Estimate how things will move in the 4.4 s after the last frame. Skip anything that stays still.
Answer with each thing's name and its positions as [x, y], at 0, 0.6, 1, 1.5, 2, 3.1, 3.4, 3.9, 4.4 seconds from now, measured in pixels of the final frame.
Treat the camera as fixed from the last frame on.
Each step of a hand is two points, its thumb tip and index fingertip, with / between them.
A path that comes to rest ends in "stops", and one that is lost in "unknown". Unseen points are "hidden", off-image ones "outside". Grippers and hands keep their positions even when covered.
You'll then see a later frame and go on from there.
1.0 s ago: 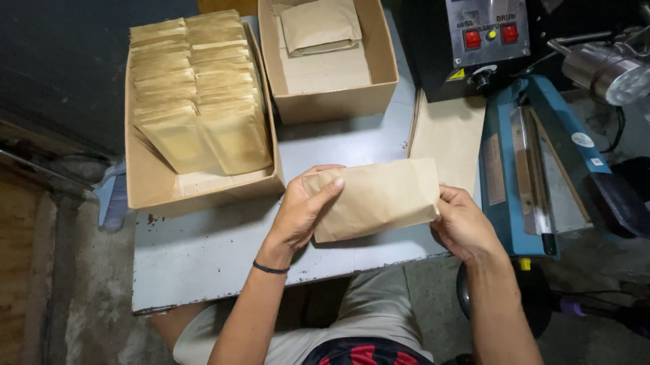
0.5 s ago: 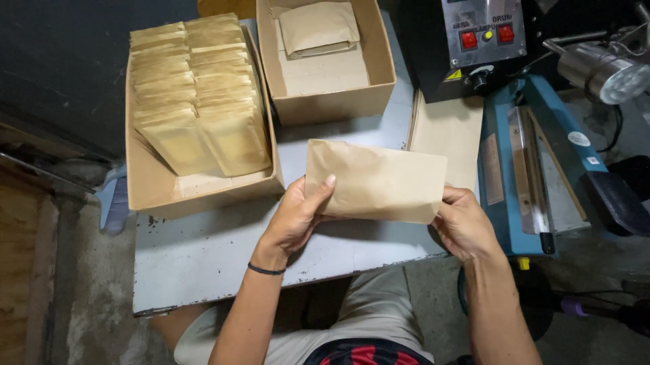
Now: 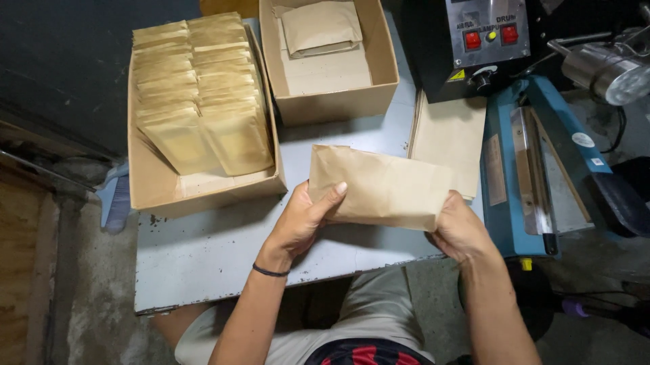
brown kraft paper pouch: [380, 189] [375, 186] [374, 175] [380, 187] [364, 191] [367, 175] stops
left hand: [350, 181]/[349, 181] [352, 194]/[350, 184] [349, 194]/[347, 175] [374, 175]/[372, 165] [347, 167]/[344, 181] [342, 166]/[345, 167] [358, 170]/[351, 170] [351, 168]/[347, 182] [328, 163]/[332, 183]
right hand: [404, 213]/[402, 196] [403, 202]/[403, 190] [412, 184]/[419, 181] [398, 159]/[421, 115] [370, 161]/[371, 165] [407, 158]/[391, 164] [391, 160]/[388, 161] [384, 160]/[385, 168] [408, 154]/[406, 176]

